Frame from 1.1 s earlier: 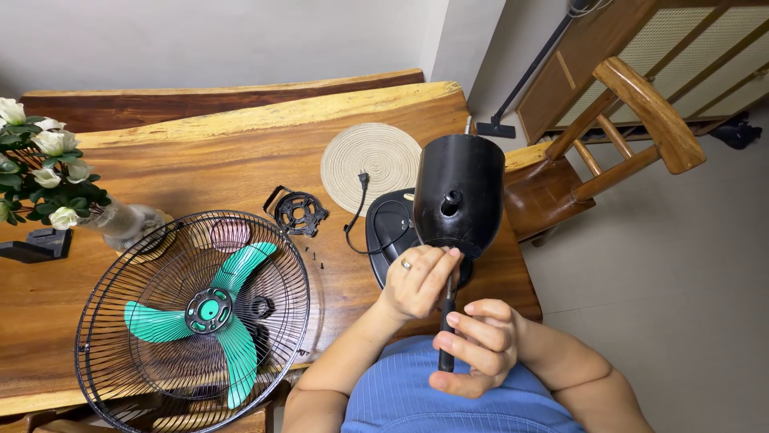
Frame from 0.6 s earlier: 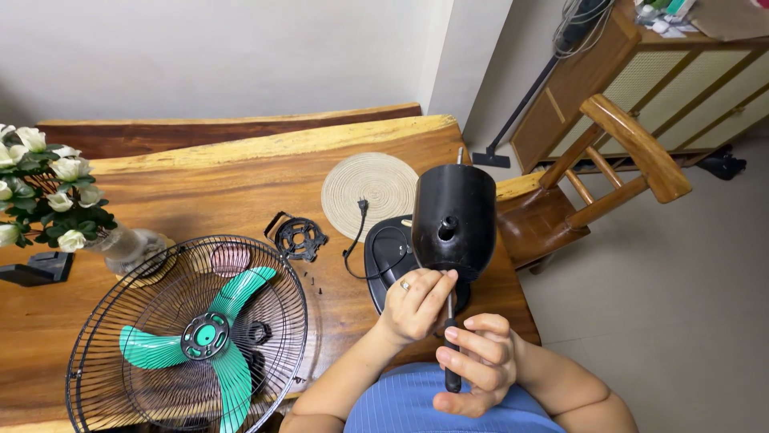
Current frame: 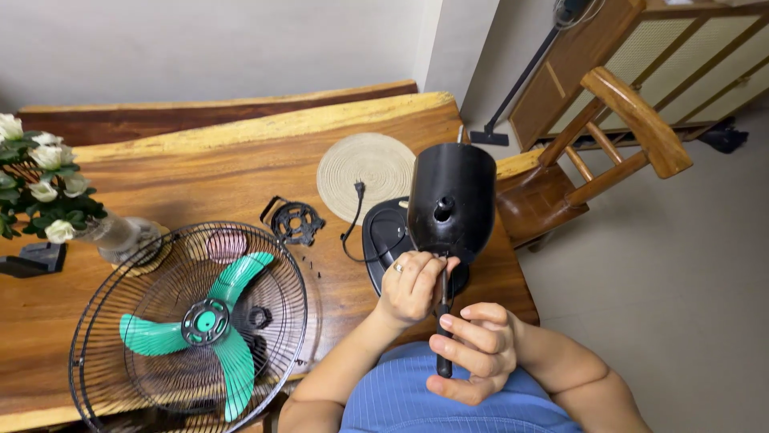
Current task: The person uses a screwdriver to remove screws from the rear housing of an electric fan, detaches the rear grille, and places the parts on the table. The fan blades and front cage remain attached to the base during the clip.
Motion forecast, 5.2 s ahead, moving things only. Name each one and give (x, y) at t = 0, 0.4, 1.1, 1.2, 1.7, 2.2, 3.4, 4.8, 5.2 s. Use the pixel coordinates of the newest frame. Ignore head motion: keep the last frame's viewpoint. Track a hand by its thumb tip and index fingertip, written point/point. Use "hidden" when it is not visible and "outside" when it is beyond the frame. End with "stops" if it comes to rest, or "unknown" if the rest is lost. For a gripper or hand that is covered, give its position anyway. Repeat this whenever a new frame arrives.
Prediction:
black-handled screwdriver: (445, 318) (448, 326) (384, 288) (382, 287) (385, 280) (365, 249) (373, 272) (453, 203) (460, 201)
small dark screw: hidden (437, 257) hidden hidden hidden hidden (339, 241) stops
left hand: (453, 256)/(442, 259) (441, 260)/(433, 262) (370, 282)/(365, 279) (361, 283)/(357, 277) (353, 267)/(352, 266) (349, 242)/(347, 243) (327, 261)/(317, 250) (445, 201)/(450, 186) (451, 214)/(448, 199)
right hand: (438, 360)/(434, 383) (435, 346)/(455, 395) (390, 303)/(387, 283) (383, 293)/(381, 287) (379, 287)/(383, 283) (356, 254)/(356, 249) (372, 281)/(370, 273) (447, 206)/(463, 181) (448, 205)/(456, 183)

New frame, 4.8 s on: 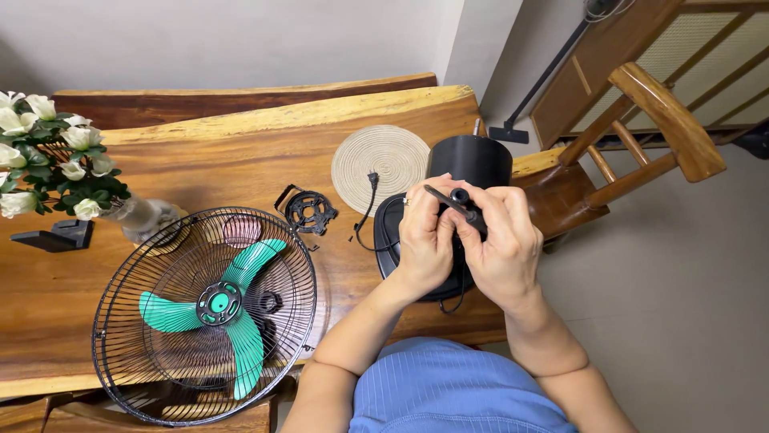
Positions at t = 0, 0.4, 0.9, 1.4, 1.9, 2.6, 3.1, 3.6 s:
black-handled screwdriver: (459, 207) (467, 205) (452, 207) (454, 215) (383, 214) (417, 199) (419, 196) (420, 194)
left hand: (452, 204)/(458, 189) (458, 216)/(455, 202) (449, 228)/(461, 182) (469, 252)/(472, 173) (365, 188)/(391, 211) (468, 260)/(449, 173) (478, 241)/(451, 170) (478, 241)/(452, 174)
right hand: (453, 209)/(471, 184) (455, 208)/(463, 187) (446, 212)/(460, 195) (441, 211)/(463, 195) (466, 213)/(465, 181) (438, 200)/(469, 199) (445, 187)/(478, 195) (445, 190)/(472, 196)

